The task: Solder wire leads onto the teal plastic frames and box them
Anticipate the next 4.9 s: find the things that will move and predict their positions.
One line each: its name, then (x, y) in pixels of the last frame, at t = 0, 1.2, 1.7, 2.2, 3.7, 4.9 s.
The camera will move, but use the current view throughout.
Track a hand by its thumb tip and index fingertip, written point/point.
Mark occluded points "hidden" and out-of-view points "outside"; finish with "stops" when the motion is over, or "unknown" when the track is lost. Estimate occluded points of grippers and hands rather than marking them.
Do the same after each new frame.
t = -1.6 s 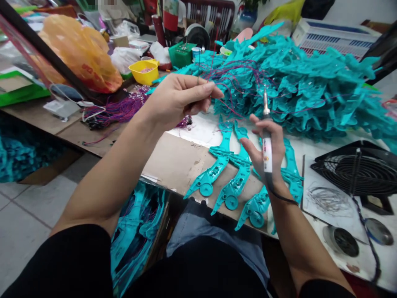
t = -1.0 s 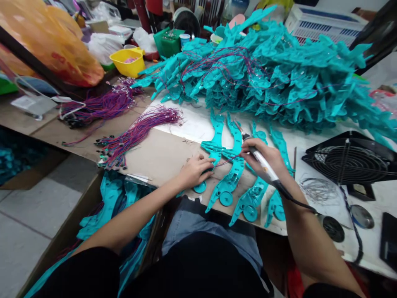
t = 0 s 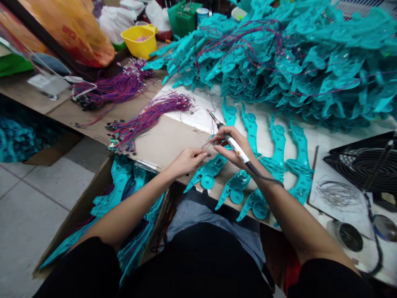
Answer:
white soldering iron: (238, 150) (258, 203) (251, 205) (255, 207) (254, 188) (256, 204)
left hand: (210, 154)/(211, 159) (211, 163)/(209, 165) stops
right hand: (216, 146)/(217, 134) (236, 182)/(231, 177) (229, 183)/(223, 177) (234, 185)/(229, 179) (232, 165)/(231, 158) (235, 182)/(230, 177)

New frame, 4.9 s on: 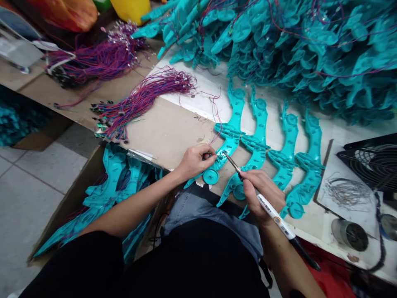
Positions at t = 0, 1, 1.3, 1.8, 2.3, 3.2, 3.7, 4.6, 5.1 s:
white soldering iron: (269, 209) (271, 208) (267, 208) (275, 212) (275, 209) (278, 206) (269, 208) (276, 211) (273, 209)
right hand: (244, 180)/(239, 175) (242, 177)/(237, 174) (240, 179)/(233, 176) (248, 180)/(242, 175) (248, 179)/(242, 174) (252, 176)/(246, 170) (242, 180)/(235, 178) (249, 180)/(242, 176) (246, 180)/(240, 176)

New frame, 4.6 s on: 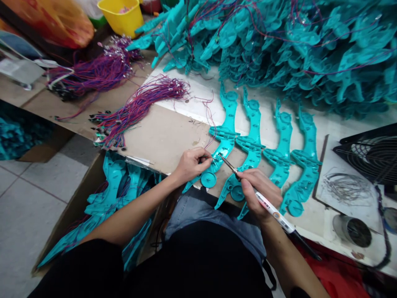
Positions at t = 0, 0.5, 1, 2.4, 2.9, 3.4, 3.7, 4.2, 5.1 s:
white soldering iron: (269, 208) (266, 206) (262, 206) (278, 213) outside (361, 272) (298, 222) (241, 177) outside
red and blue wire lead: (210, 130) (209, 131) (209, 131) (209, 130) (206, 136) (211, 135) (211, 134) (217, 144) (218, 138)
left hand: (210, 159)/(211, 161) (210, 159)/(211, 161) (210, 158)/(211, 160) (210, 158)/(210, 161) (206, 166)/(203, 166) (211, 160)/(211, 163) (213, 163)/(214, 156) (217, 162)/(219, 166) (218, 163)/(214, 163)
right hand: (242, 179)/(235, 175) (239, 179)/(233, 176) (236, 180)/(230, 177) (250, 184)/(246, 177) outside (355, 237)/(350, 214) (272, 188)/(271, 180) (223, 158)/(222, 147) (375, 232)/(362, 225)

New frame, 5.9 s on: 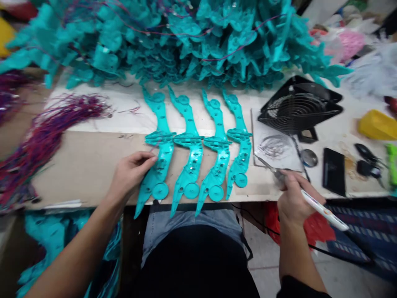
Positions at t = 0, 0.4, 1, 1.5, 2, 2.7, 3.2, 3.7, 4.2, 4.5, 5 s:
white soldering iron: (276, 197) (217, 182) (209, 181) (208, 181) (228, 176) (232, 171) (233, 164) (235, 165) (268, 173) outside (312, 145)
teal plastic frame: (163, 138) (163, 138) (163, 138) (163, 138) (163, 138) (163, 135) (160, 138) (153, 141) stops
teal plastic frame: (219, 143) (219, 143) (219, 143) (219, 143) (219, 143) (223, 140) stops
red and blue wire lead: (151, 139) (148, 128) (148, 129) (148, 128) (149, 129) (149, 127) (136, 136) stops
red and blue wire lead: hidden hidden hidden hidden hidden hidden hidden hidden outside hidden (217, 141)
left hand: (158, 159)/(156, 159) (160, 155)/(158, 156) (159, 155)/(159, 157) (159, 155)/(159, 157) (159, 156)/(159, 156) (158, 153)/(154, 146) (176, 153)/(178, 139) (221, 66)/(228, 50) outside unknown

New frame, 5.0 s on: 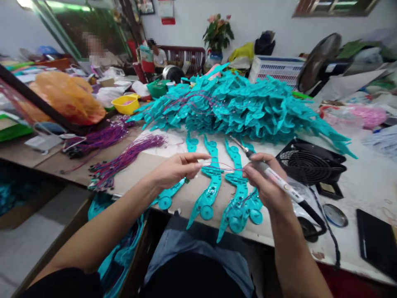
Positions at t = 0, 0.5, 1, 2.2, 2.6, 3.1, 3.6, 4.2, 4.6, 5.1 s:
white soldering iron: (274, 177) (240, 162) (219, 177) (233, 192) (247, 219) (241, 222) (243, 222) (248, 219) (249, 220) (252, 218)
red and blue wire lead: (225, 168) (202, 174) (197, 166) (198, 163) stops
left hand: (206, 165)/(211, 158) (186, 183)/(191, 181) (200, 181)/(206, 182) (204, 183)/(202, 185) (205, 187)/(203, 189) (202, 191)/(200, 192) (202, 191)/(200, 192) (202, 192)/(201, 192) (203, 191)/(201, 192) (203, 185)/(202, 187)
right hand: (243, 168)/(247, 158) (217, 158)/(214, 152) (203, 172)/(203, 165) (218, 178)/(216, 172) (226, 201)/(222, 198) (221, 207)/(215, 203) (222, 206)/(216, 203) (228, 203)/(222, 200) (228, 203)/(223, 199) (232, 201)/(228, 197)

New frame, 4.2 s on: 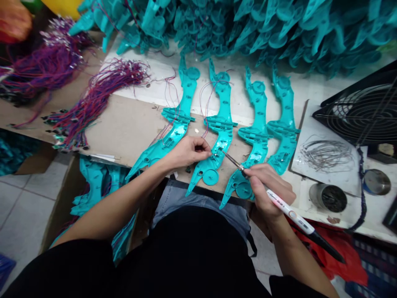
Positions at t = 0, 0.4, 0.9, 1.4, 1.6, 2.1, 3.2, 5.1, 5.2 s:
white soldering iron: (284, 208) (285, 207) (291, 206) (290, 201) (288, 202) (285, 201) (286, 201) (279, 178) (279, 179)
left hand: (211, 154)/(209, 154) (212, 155)/(209, 155) (213, 147)/(211, 148) (221, 146)/(219, 148) (222, 147)/(221, 150) (220, 147)/(220, 151) (220, 147)/(220, 149) (153, 3)/outside outside
right hand: (250, 176)/(242, 172) (250, 176)/(243, 171) (257, 174)/(251, 169) (258, 170)/(252, 165) (255, 171)/(249, 166) (252, 170)/(246, 168) (254, 170)/(248, 167) (259, 156)/(258, 143) (259, 157)/(258, 144)

